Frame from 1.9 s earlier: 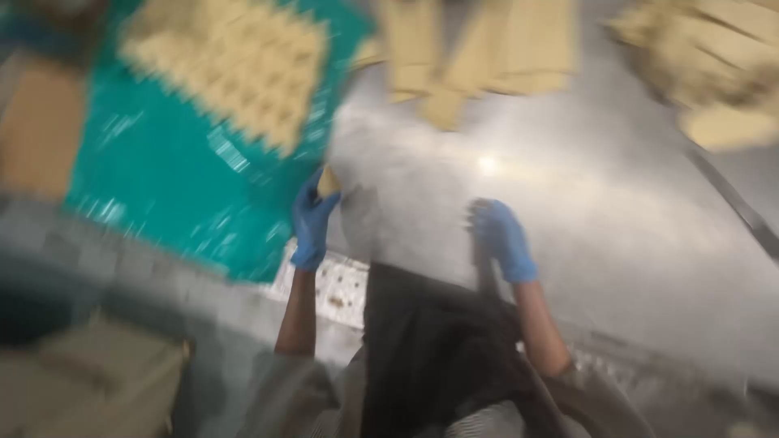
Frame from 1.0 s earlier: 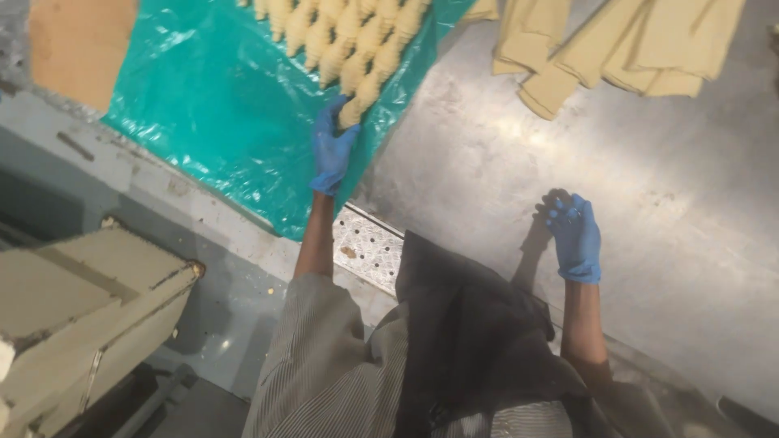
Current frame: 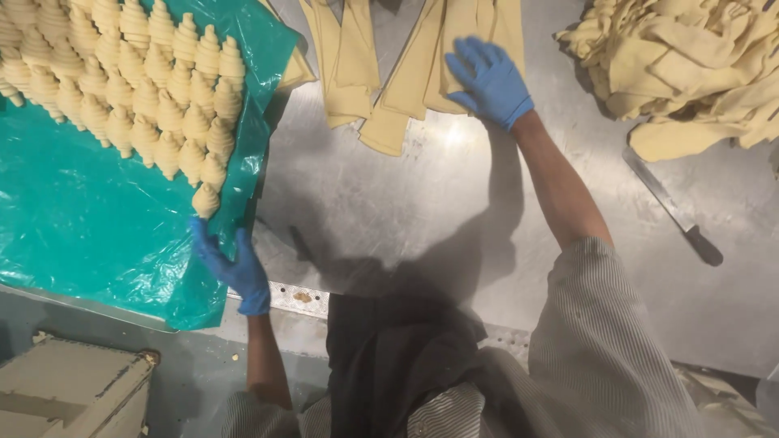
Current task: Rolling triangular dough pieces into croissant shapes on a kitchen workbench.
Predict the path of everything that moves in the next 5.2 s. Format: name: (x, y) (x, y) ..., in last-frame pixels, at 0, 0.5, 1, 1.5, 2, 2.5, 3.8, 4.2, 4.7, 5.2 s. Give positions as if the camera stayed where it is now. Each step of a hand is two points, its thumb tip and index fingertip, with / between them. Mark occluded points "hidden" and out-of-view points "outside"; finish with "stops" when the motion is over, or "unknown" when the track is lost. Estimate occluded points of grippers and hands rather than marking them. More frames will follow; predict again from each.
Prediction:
pale croissant dough piece: (497, 51) (526, 45) (494, 230) (509, 265) (515, 267) (517, 260) (507, 244) (474, 228) (449, 224) (285, 263)
flat dough triangle: (499, 47) (531, 43) (498, 227) (512, 263) (519, 268) (523, 263) (518, 248) (486, 231) (515, 201) (671, 53)
left hand: (242, 230)/(197, 221) (438, 223)/(434, 187) (494, 278)/(497, 261) (528, 332)/(530, 316) (525, 327)/(529, 318) (522, 312)/(527, 298) (498, 272)/(502, 267) (487, 263)/(492, 242) (437, 264)/(446, 250) (286, 286)/(284, 286)
right hand: (451, 96)/(450, 54) (580, 49)/(565, 78) (494, 281)/(513, 267) (533, 314)/(541, 300) (533, 324)/(547, 303) (533, 320)/(550, 305) (547, 281)/(544, 269) (518, 273)/(520, 258) (562, 223)/(549, 211) (723, 61)/(711, 60)

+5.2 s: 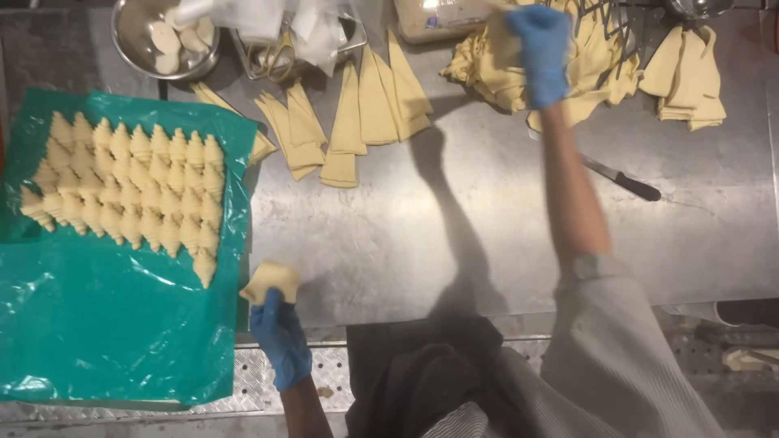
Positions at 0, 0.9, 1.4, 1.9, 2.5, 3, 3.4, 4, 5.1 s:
pale croissant dough piece: (271, 282) (462, 224) (459, 233) (450, 230) (445, 201) (441, 179) (436, 182) (437, 197) (429, 227)
flat dough triangle: (503, 36) (367, 105) (367, 105) (367, 105) (367, 105) (367, 105) (367, 105) hidden hidden
left hand: (271, 289)/(269, 289) (454, 245)/(456, 232) (476, 306)/(467, 296) (492, 288)/(460, 256) (489, 289)/(461, 257) (488, 285)/(460, 251) (489, 286)/(459, 256) (451, 280)/(422, 252) (454, 313)/(433, 276)
right hand: (513, 10)/(510, 15) (473, 199)/(451, 194) (452, 214)/(442, 216) (444, 212)/(433, 213) (429, 128)/(419, 133) (422, 87)/(413, 95) (413, 82)/(406, 91) (457, 212)/(459, 193) (446, 309)/(441, 275)

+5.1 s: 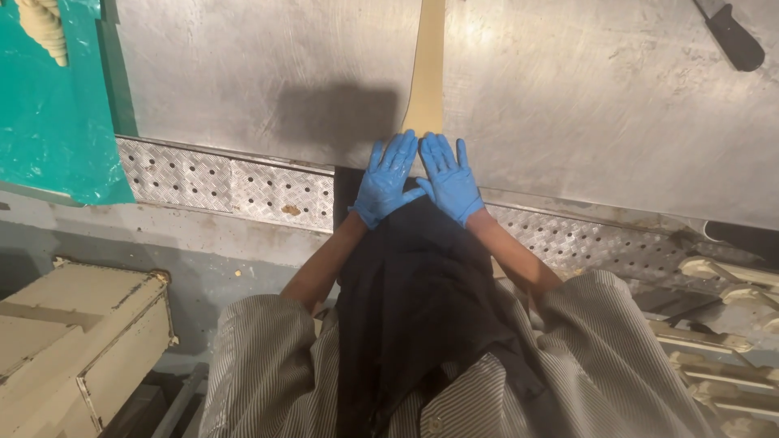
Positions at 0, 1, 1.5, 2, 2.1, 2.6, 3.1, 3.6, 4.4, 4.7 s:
pale croissant dough piece: (427, 73) (418, 77) (420, 83) (420, 88) (420, 88) (418, 86) (419, 85) (421, 73) (544, 131) (549, 154)
left hand: (426, 189)/(413, 141) (427, 188)/(414, 123) (419, 151)/(414, 114) (412, 137)/(417, 112) (409, 133)/(415, 113) (414, 131)/(415, 105) (413, 119)/(414, 96) (420, 100)/(433, 69) (533, 137)/(547, 114) (539, 159)/(554, 134)
right hand: (419, 181)/(424, 141) (411, 162)/(417, 123) (423, 136)/(422, 120) (420, 133)/(421, 121) (421, 133)/(420, 119) (421, 128)/(422, 112) (419, 121)/(422, 95) (423, 108)/(428, 89) (544, 136)/(550, 125) (542, 177)/(547, 164)

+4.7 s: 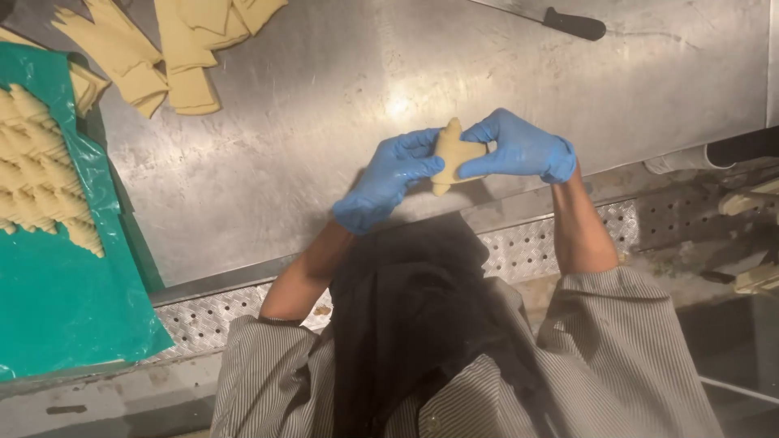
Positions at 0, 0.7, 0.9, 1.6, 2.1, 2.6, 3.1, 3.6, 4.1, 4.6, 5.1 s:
pale croissant dough piece: (452, 155) (490, 149) (484, 156) (469, 153) (462, 153) (454, 148) (454, 139) (445, 144) (417, 142) (417, 144) (477, 141)
left hand: (439, 162)/(448, 137) (467, 172)/(476, 147) (466, 168)/(468, 140) (451, 166)/(457, 142) (445, 159)/(457, 139) (449, 156)/(457, 130) (444, 148)/(461, 127) (435, 150)/(449, 118) (413, 154)/(424, 130) (416, 153)/(429, 120) (458, 158)/(472, 125)
right hand: (462, 175)/(466, 163) (482, 183)/(476, 160) (480, 181)/(488, 160) (467, 177)/(473, 156) (460, 174)/(463, 145) (462, 159)/(472, 140) (470, 149)/(492, 138) (460, 160)/(480, 140) (436, 167)/(442, 146) (445, 154)/(464, 145) (480, 155)/(494, 156)

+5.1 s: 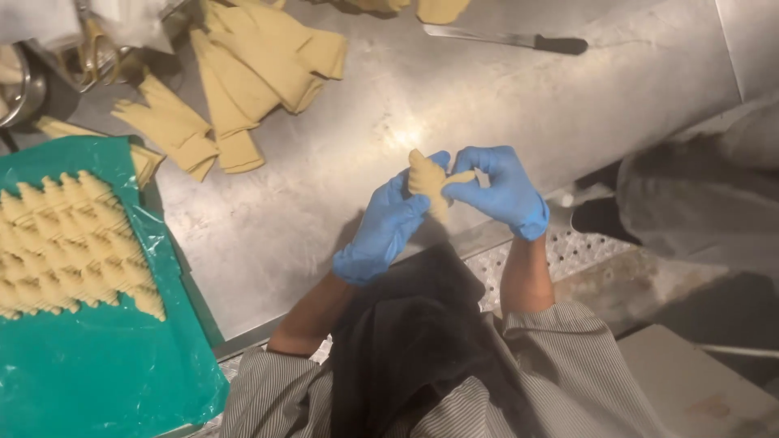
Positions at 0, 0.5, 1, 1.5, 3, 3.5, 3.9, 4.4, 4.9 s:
pale croissant dough piece: (427, 181) (493, 167) (529, 163) (355, 215) (170, 304) stops
flat dough triangle: (274, 67) (274, 67) (274, 67) (274, 67) (274, 67) (329, 65) (334, 35) (344, 29) (343, 40)
flat dough triangle: (278, 67) (278, 67) (278, 67) (278, 67) (278, 67) (334, 65) (342, 37) (352, 35) (350, 47)
left hand: (426, 195)/(437, 162) (503, 182)/(501, 144) (537, 179)/(532, 140) (351, 232)/(354, 198) (191, 285)/(163, 286) (334, 146)/(327, 130) (350, 70)/(334, 59) (343, 53)/(348, 56) (343, 62)/(347, 52)
right hand: (447, 187)/(460, 186) (515, 176)/(519, 179) (549, 169)/(556, 173) (356, 211)/(338, 184) (355, 88)/(354, 94) (346, 89)/(350, 91) (346, 81)/(354, 70) (349, 68)/(363, 54) (358, 66)/(359, 53)

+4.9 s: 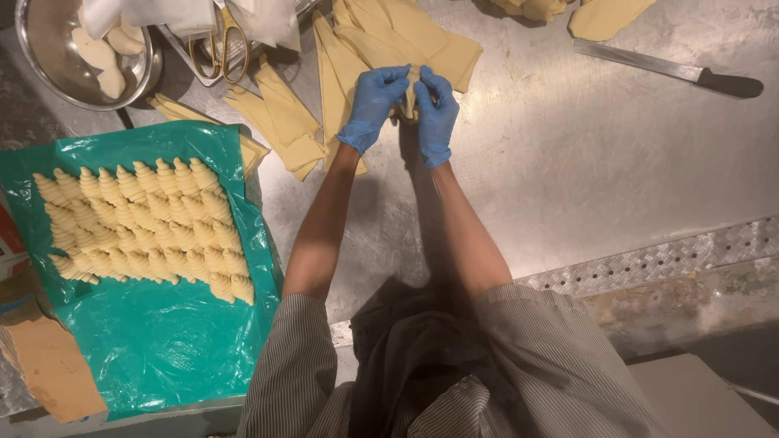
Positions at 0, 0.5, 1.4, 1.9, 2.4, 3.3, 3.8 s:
flat dough triangle: (407, 85) (406, 84) (385, 80) (264, 174) (343, 261) (426, 283) (424, 273)
flat dough triangle: (414, 85) (413, 84) (401, 77) (404, 51) (339, 71) hidden hidden
left hand: (405, 81)/(410, 69) (402, 79)/(407, 67) (379, 79)/(380, 80) (230, 204)/(234, 200) (348, 264)/(334, 247) (429, 311)/(424, 308) (460, 327)/(435, 288)
right hand: (420, 85)/(423, 71) (421, 84)/(417, 79) (414, 83)/(406, 80) (428, 38)/(435, 18) (408, 209)/(400, 244) (421, 266)/(412, 261) (418, 257)/(410, 256)

